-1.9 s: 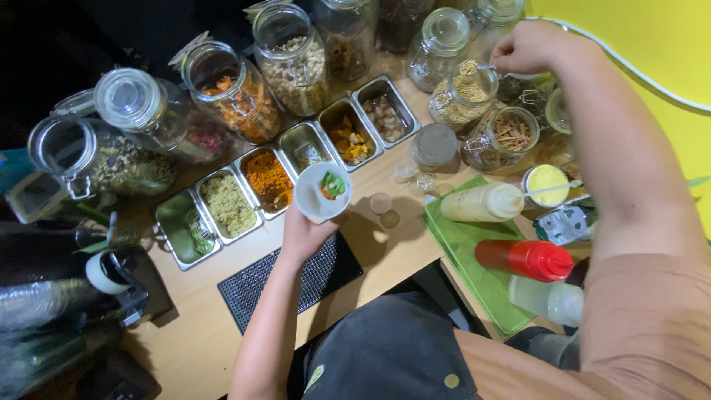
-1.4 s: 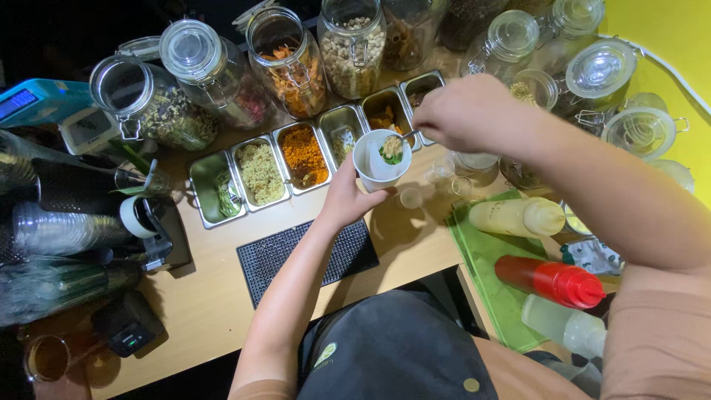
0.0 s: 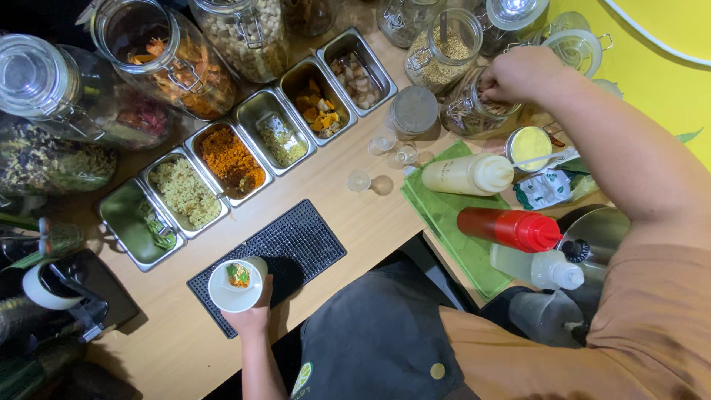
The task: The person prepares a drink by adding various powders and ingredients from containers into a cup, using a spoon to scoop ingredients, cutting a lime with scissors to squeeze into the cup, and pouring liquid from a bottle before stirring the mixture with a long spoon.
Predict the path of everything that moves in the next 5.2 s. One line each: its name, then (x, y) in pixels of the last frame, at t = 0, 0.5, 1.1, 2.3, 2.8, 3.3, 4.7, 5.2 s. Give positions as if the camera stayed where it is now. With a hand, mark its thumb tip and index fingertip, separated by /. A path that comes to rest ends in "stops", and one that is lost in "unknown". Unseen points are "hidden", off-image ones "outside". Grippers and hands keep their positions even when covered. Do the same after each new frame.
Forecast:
white paper cup: (237, 284) (238, 284) (241, 279) (276, 264) stops
small jar of chia seeds: (412, 116) (412, 116) (412, 116) (412, 116) (412, 116) (412, 116) (207, 294) (240, 378)
round grey jar lid: (414, 109) (414, 109) (414, 109) (414, 109) (414, 109) (414, 109) (204, 290) (247, 384)
small cinnamon stick: hidden hidden (494, 64) (241, 281) hidden hidden hidden hidden
left hand: (272, 277)/(239, 268) (273, 278)/(242, 267) (276, 277)/(245, 266) (406, 389)/(413, 375) (272, 288)/(266, 278) (286, 271)/(281, 258) (232, 378)/(178, 312) outside/(240, 314)
right hand: (489, 100)/(491, 92) (494, 106)/(490, 98) (498, 60)/(495, 56) (260, 272)/(260, 266) (392, 166)/(387, 154) (588, 42)/(611, 49) (278, 286)/(177, 259) outside

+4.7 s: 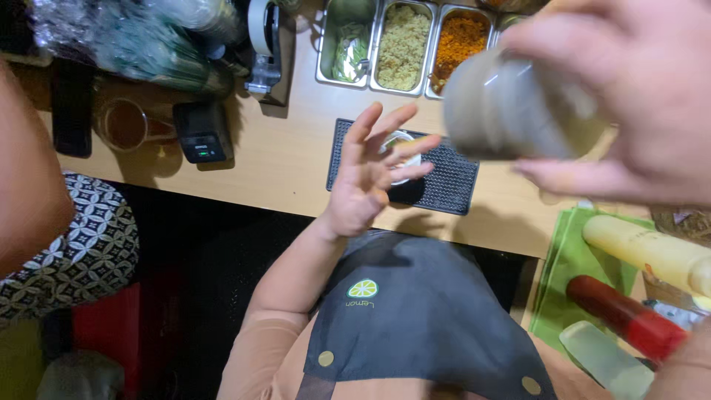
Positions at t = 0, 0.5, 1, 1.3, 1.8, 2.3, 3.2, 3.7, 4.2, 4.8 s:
small jar of chia seeds: (535, 109) (369, 205) (383, 232) (379, 209) (376, 206) (375, 207) (370, 197) (371, 198) (332, 186) (367, 213)
round grey jar lid: (480, 107) (377, 214) (479, 173) (451, 173) stops
metal measuring spoon: hidden hidden (392, 236) (392, 236) (380, 236) (410, 216) (440, 203) (439, 201) (434, 176) (364, 226)
left hand: (377, 198)/(374, 109) (330, 212)/(385, 160) (351, 185)/(413, 209) (336, 180)/(395, 170) (335, 190)/(384, 168) (330, 194)/(381, 164) (330, 189)/(375, 158) (331, 189)/(375, 160) (287, 181)/(330, 156) (334, 182)/(397, 181)
right hand: (523, 170)/(518, 53) (357, 251)/(346, 189) (455, 198)/(483, 138) (438, 192)/(447, 159) (386, 241)/(377, 226) (427, 229)/(424, 216) (462, 200)/(453, 194) (455, 198)/(448, 193) (449, 188)/(443, 175) (389, 244)/(374, 224)

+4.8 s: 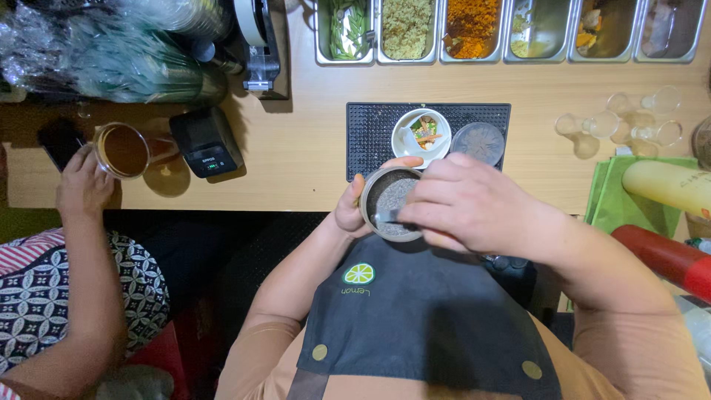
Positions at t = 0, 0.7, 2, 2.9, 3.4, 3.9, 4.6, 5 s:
small jar of chia seeds: (394, 203) (382, 197) (423, 185) outside outside (669, 76) stops
round grey jar lid: (478, 144) (477, 151) (441, 191) outside outside (683, 77) stops
metal measuring spoon: (391, 217) (388, 193) hidden hidden hidden hidden hidden hidden
small metal tongs: (360, 39) (360, 39) (360, 39) (360, 39) (360, 39) (360, 39) (360, 39) (312, 47)
left hand: (354, 176)/(418, 163) (334, 175)/(401, 157) (389, 170)/(436, 151) (434, 165)/(416, 91) (353, 133)/(345, 112) (340, 138)/(329, 118) (331, 144)/(318, 126) (334, 147)/(321, 130)
right hand: (425, 234)/(407, 216) (472, 180)/(470, 126) (428, 234)/(409, 195) (700, 126)/outside outside unknown

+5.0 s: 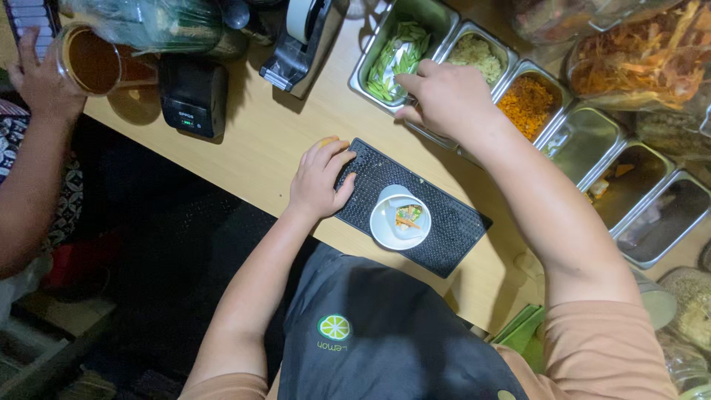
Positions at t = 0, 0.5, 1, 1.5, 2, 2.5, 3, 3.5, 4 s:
small metal tongs: (398, 76) (399, 69) (439, 109) (459, 169) (400, 70) (445, 132) (435, 113) (408, 86) (408, 86)
right hand: (403, 114)/(409, 84) (403, 73)/(420, 72) (456, 115)/(456, 106) (465, 183)/(462, 167) (405, 79)/(423, 78) (460, 138)/(459, 126) (456, 132)/(457, 119) (545, 118)/(546, 104) (684, 66)/(688, 50)

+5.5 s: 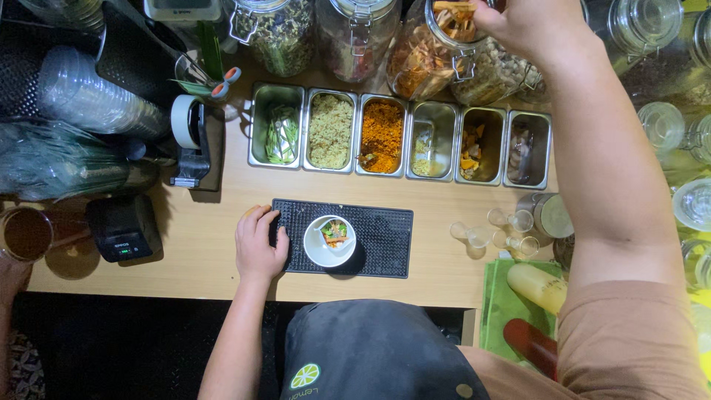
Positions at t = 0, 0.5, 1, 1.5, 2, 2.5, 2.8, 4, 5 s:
bunch of orange wood shavings: hidden (464, 19) (495, 1) outside outside outside (380, 165) (300, 273) (313, 294)

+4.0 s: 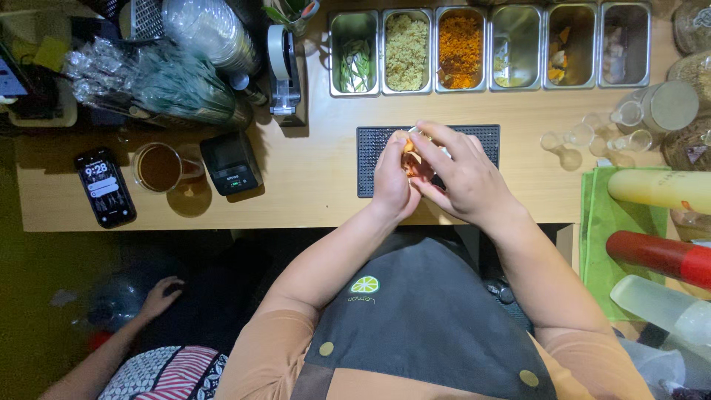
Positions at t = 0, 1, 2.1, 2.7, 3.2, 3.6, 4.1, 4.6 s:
bunch of orange wood shavings: (411, 159) (427, 177) (439, 191) (460, 160) (432, 130) (429, 135) (415, 148) (418, 144)
left hand: (398, 138)/(411, 143) (423, 144)/(429, 154) (457, 228)/(456, 154) (392, 148)/(453, 153) (389, 173)/(387, 162) (404, 145)/(401, 139) (406, 142)/(401, 138) (403, 138)/(398, 134)
right hand: (416, 181)/(410, 146) (446, 204)/(430, 182) (450, 219)/(436, 207) (480, 159)/(470, 144) (449, 136)/(447, 123) (445, 140)/(441, 130) (432, 149)/(429, 146) (415, 156)/(417, 135)

